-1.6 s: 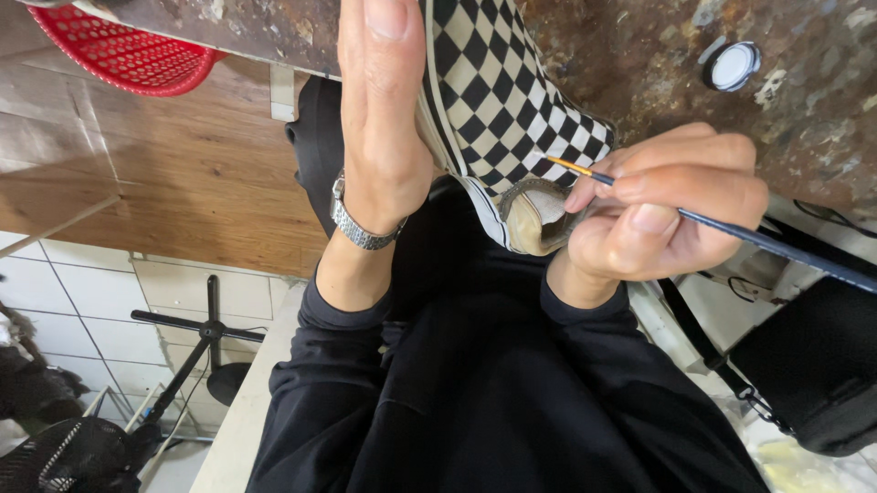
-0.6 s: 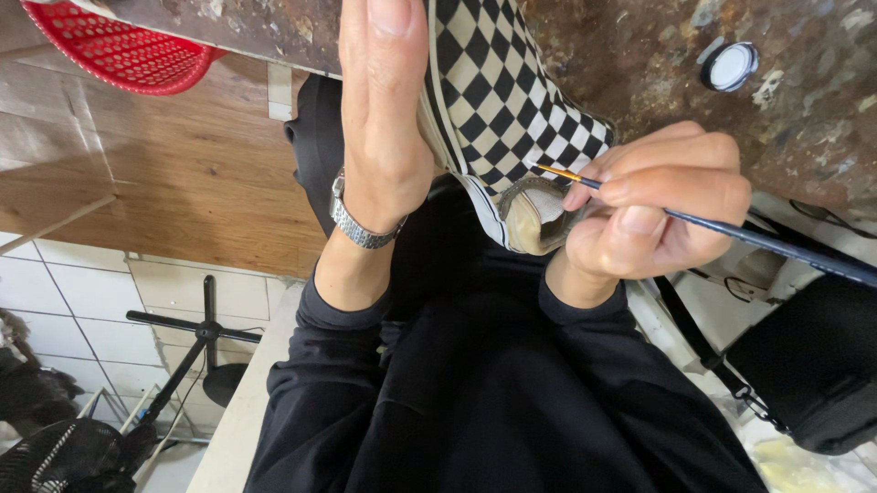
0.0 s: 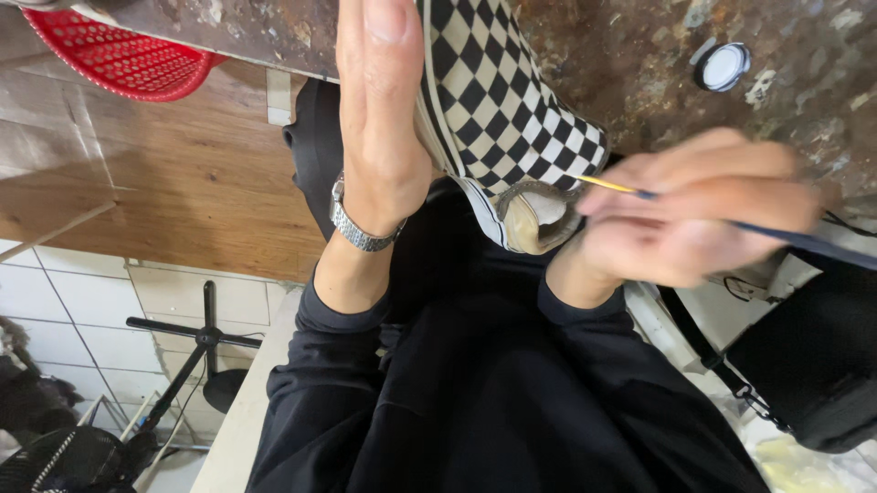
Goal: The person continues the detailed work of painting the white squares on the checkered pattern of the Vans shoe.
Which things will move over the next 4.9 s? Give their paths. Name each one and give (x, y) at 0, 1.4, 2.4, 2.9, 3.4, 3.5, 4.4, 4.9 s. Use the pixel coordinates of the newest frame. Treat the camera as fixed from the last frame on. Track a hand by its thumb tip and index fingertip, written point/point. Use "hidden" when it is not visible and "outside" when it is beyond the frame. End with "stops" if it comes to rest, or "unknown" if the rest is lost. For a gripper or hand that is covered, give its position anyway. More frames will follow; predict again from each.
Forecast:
black and white checkered slip-on shoe: (510, 119) (528, 120) (520, 122) stops
thin blue paintbrush: (733, 225) (728, 293) (671, 284) stops
left hand: (408, 52)/outside (400, 43)/outside (387, 42)/outside stops
right hand: (697, 173)/(683, 180) (717, 270)/(687, 233) (622, 232)/(601, 223) (625, 233)/(602, 222) (622, 230)/(600, 219) (624, 229)/(601, 216) (623, 228)/(599, 220) (618, 240)/(598, 230)

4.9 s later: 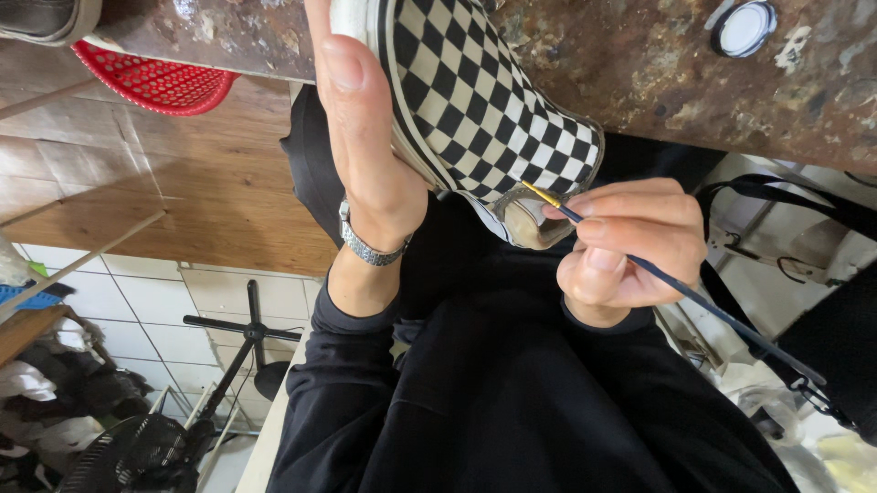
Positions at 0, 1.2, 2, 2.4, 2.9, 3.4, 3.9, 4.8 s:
black and white checkered slip-on shoe: (497, 123) (497, 125) (498, 125) (498, 125) (498, 126) (498, 124) (275, 285) (394, 182)
thin blue paintbrush: (669, 279) (670, 275) (671, 273) (671, 275) (675, 269) (686, 272) (833, 281) outside
left hand: (339, 56)/outside (345, 55)/outside (346, 57)/outside (349, 57)/outside (347, 58)/outside (352, 55)/outside (25, 430)/outside (447, 306)/(300, 308)
right hand: (610, 237)/(593, 226) (618, 226)/(596, 216) (615, 226)/(596, 215) (612, 228)/(593, 218) (624, 215)/(596, 209) (638, 230)/(612, 219) (817, 266)/(805, 230) (865, 97)/(830, 69)

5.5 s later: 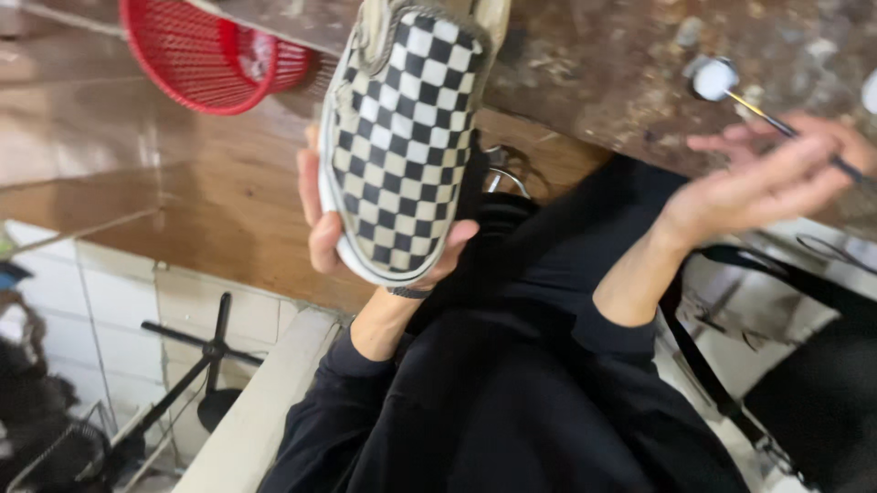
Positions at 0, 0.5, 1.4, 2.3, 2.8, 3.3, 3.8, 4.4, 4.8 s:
thin blue paintbrush: (802, 140) (596, 164) (562, 178) (560, 178) (560, 179) (558, 169) (561, 178) (558, 171) (555, 166)
left hand: (470, 232)/(340, 218) (452, 222)/(332, 202) (443, 230)/(332, 214) (438, 232)/(327, 212) (439, 232)/(329, 213) (442, 232)/(332, 211) (440, 230)/(330, 212) stops
right hand: (822, 144)/(820, 123) (589, 148)/(556, 115) (537, 145)/(516, 146) (523, 151)/(514, 145) (522, 149)/(510, 149) (526, 143)/(510, 138) (522, 148)/(510, 149) (525, 143)/(511, 140) (525, 140)/(512, 135)

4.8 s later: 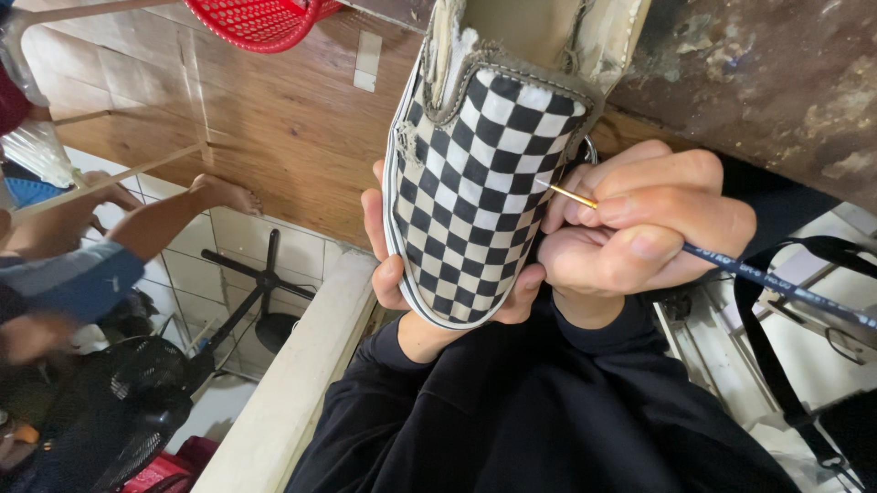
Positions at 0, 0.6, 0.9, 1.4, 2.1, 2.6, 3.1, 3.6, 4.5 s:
black and white checkered slip-on shoe: (496, 145) (496, 144) (497, 143) (498, 143) (497, 145) (497, 145) (499, 146) (498, 147) (506, 418)
thin blue paintbrush: (706, 255) (704, 259) (706, 251) (708, 250) (705, 255) (705, 253) (713, 247) (713, 244) outside
left hand: (516, 287)/(392, 256) (521, 284)/(393, 257) (520, 285)/(391, 257) (522, 282)/(397, 258) (523, 280)/(398, 259) (526, 283)/(399, 260) (525, 283)/(397, 258) (524, 285)/(398, 259) (623, 328)/(426, 256)
right hand: (666, 213)/(642, 193) (662, 219)/(640, 203) (663, 210)/(636, 194) (669, 213)/(642, 188) (668, 219)/(641, 201) (664, 221)/(643, 200) (671, 207)/(646, 192) (668, 198)/(644, 197) outside

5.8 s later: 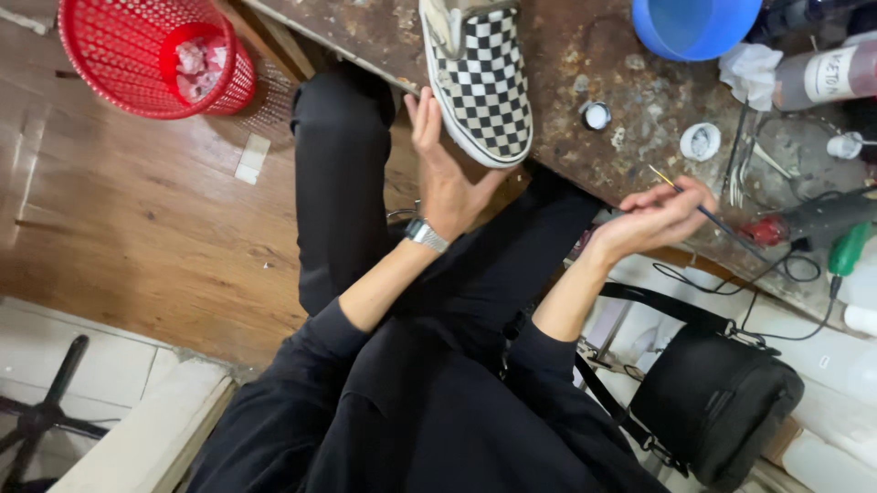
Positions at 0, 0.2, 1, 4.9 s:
black and white checkered slip-on shoe: (474, 48) (518, 45) (518, 45) (484, 62)
thin blue paintbrush: (715, 222) (723, 209) hidden (668, 290)
black heat gun with red nozzle: (815, 219) (815, 219) (835, 244) (668, 179)
left hand: (519, 161)/(436, 102) (489, 167)/(445, 130) (447, 58)/(454, 51) outside/(412, 23)
right hand: (701, 199)/(680, 188) (724, 227)/(719, 208) (871, 225)/(873, 233) (730, 280)/(770, 216)

